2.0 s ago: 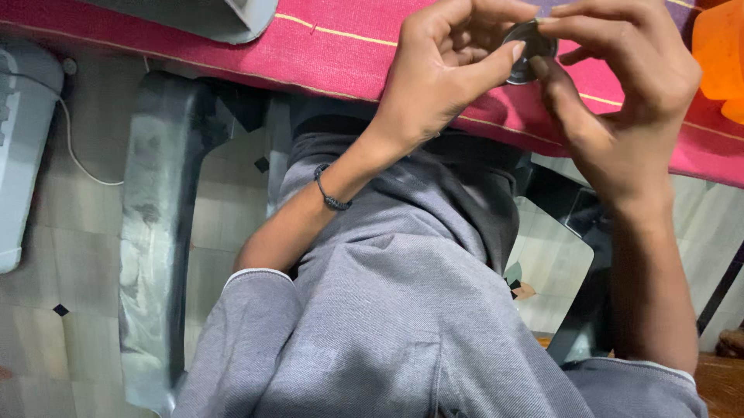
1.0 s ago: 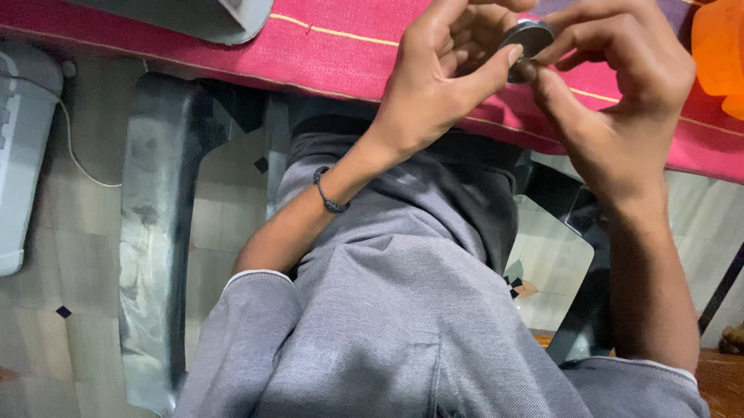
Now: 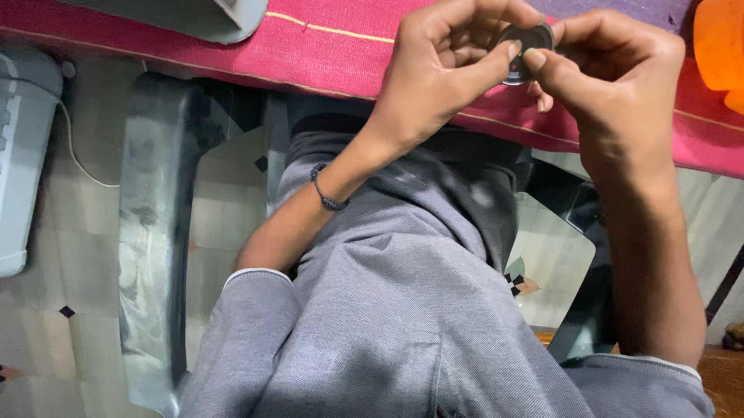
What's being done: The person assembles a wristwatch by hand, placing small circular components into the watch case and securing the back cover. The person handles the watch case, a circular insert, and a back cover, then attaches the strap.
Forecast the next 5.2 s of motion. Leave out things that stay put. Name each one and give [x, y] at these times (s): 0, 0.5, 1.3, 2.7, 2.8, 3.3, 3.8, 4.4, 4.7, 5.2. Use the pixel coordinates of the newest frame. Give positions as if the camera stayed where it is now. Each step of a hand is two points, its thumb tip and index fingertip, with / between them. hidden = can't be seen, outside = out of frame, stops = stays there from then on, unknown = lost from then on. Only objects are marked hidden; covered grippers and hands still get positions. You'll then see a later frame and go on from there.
small shiny round disc: hidden hidden hidden [535, 60] [534, 63] [533, 63] [545, 43] hidden hidden hidden
left hand: [515, 46]/[527, 28] [515, 47]/[529, 25] [506, 43]/[515, 10] [514, 42]/[525, 19] stops
right hand: [531, 55]/[536, 45] [530, 55]/[533, 42] [588, 29]/[589, 20] [553, 61]/[559, 51] [554, 71]/[557, 54] [546, 66]/[553, 52] [574, 47]/[572, 43] [547, 77]/[553, 62] [541, 78]/[547, 59] [545, 84]/[559, 72]

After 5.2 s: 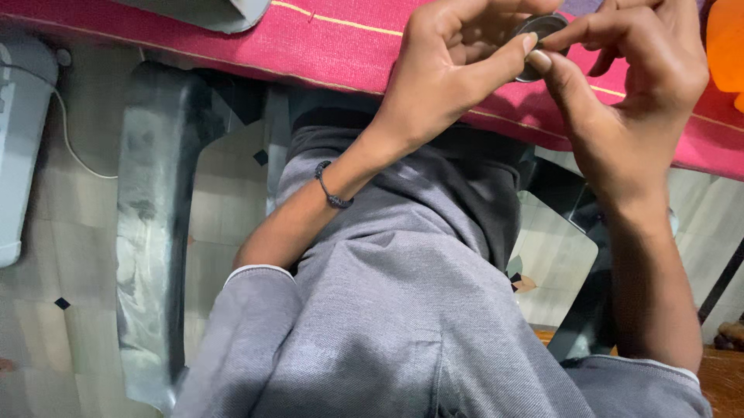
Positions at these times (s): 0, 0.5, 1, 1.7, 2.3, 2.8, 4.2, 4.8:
left hand: [526, 39]/[541, 9] [527, 40]/[543, 15] [528, 49]/[532, 24] [526, 42]/[529, 20] [527, 41]/[530, 20] [525, 43]/[524, 25] stops
right hand: [558, 81]/[573, 69] [562, 75]/[603, 33] [545, 50]/[566, 37] [563, 81]/[590, 65] [567, 72]/[579, 66] [574, 77]/[583, 67] [580, 71]/[598, 45] [551, 57]/[569, 46]

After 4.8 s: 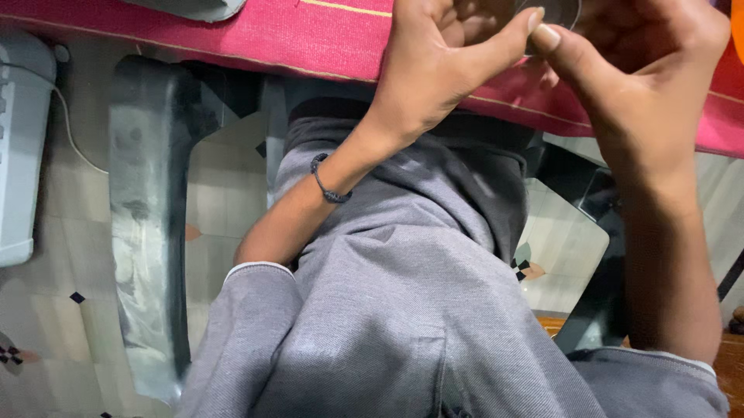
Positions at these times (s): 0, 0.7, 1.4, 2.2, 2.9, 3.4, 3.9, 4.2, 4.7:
left hand: [524, 27]/[527, 6] [526, 23]/[525, 12] [531, 17]/outside [532, 15]/outside [524, 9]/outside [522, 12]/outside [530, 16]/outside [526, 9]/outside [534, 12]/outside
right hand: [551, 39]/[572, 26] [545, 34]/[570, 28] [547, 29]/outside [567, 19]/outside [558, 29]/outside [574, 20]/[597, 8] [560, 25]/[588, 25] outside [556, 14]/[552, 15]

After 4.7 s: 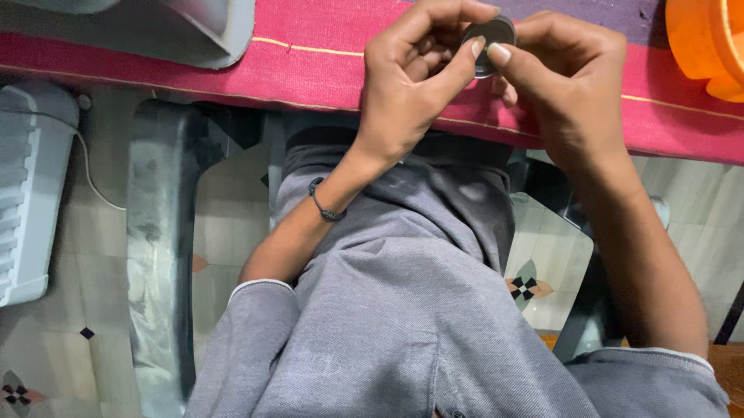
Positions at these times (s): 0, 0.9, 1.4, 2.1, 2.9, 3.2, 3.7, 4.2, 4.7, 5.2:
left hand: [476, 46]/[479, 24] [481, 37]/[490, 18] [479, 38]/[492, 22] [477, 43]/[482, 5] [484, 42]/[490, 23] [478, 42]/[488, 21] [480, 42]/[470, 40] [478, 42]/[481, 25] [484, 47]/[483, 29] [485, 46]/[472, 47]
right hand: [493, 47]/[492, 48] [515, 47]/[512, 61] [514, 45]/[507, 64] [502, 58]/[500, 62] [512, 47]/[502, 67] [526, 40]/[511, 66] [541, 42]/[520, 35] [548, 28]/[550, 15] [538, 38]/[535, 27] [524, 54]/[520, 38]

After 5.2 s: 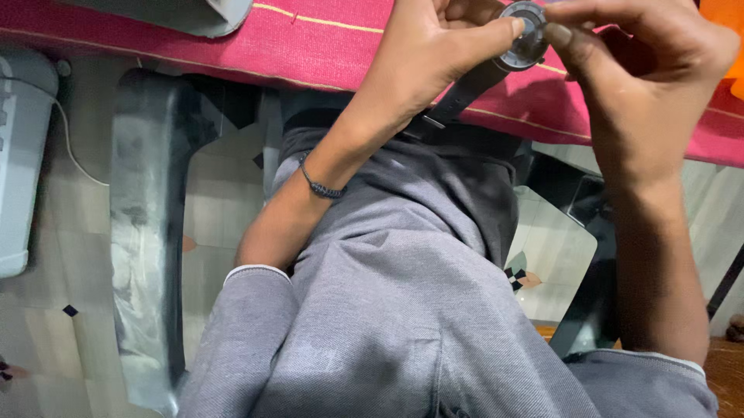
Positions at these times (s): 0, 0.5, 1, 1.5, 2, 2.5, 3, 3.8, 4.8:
black-strapped wristwatch: [520, 36] [513, 41] [512, 51] [519, 55] [517, 55] [512, 54] [510, 53] [523, 49] [520, 53]
left hand: [518, 26]/[502, 26] [508, 19]/[518, 16] [506, 22]/[503, 41] [513, 19]/[516, 30] [507, 19]/[515, 38] [504, 23]/[505, 36] [506, 30]/[507, 35] [509, 56]/[521, 16] [511, 56]/[531, 10]
right hand: [562, 37]/[560, 18] [555, 57]/[548, 41] [536, 50]/[536, 35] [542, 48]/[540, 48] [538, 55]/[536, 45] [551, 72]/[530, 62] [559, 48]/[536, 50] [619, 5]/[602, 11] [526, 54]/[531, 21]

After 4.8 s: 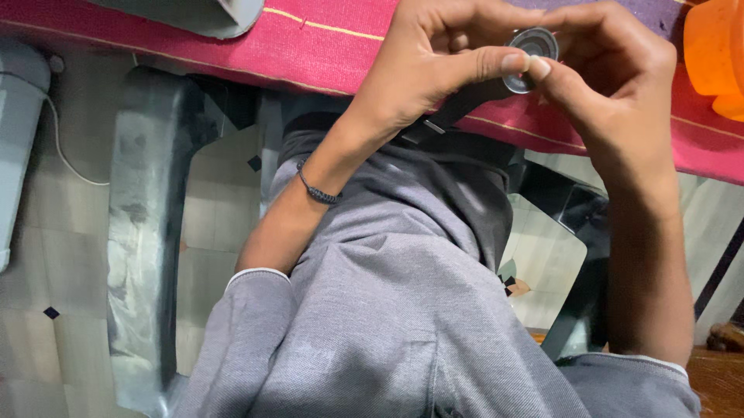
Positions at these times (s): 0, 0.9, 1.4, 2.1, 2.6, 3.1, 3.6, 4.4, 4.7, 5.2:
left hand: [520, 61]/[542, 18] [516, 55]/[530, 17] [515, 53]/[529, 17] [517, 54]/[530, 22] [522, 56]/[529, 29] [518, 54]/[530, 22] [519, 54]/[534, 20] [523, 55]/[536, 26] [523, 58]/[534, 34] [522, 55]/[534, 20]
right hand: [534, 60]/[540, 28] [533, 61]/[536, 36] [542, 55]/[536, 32] [542, 55]/[538, 28] [536, 59]/[537, 34] [555, 45]/[540, 30] [541, 50]/[538, 36] [540, 56]/[536, 42] stops

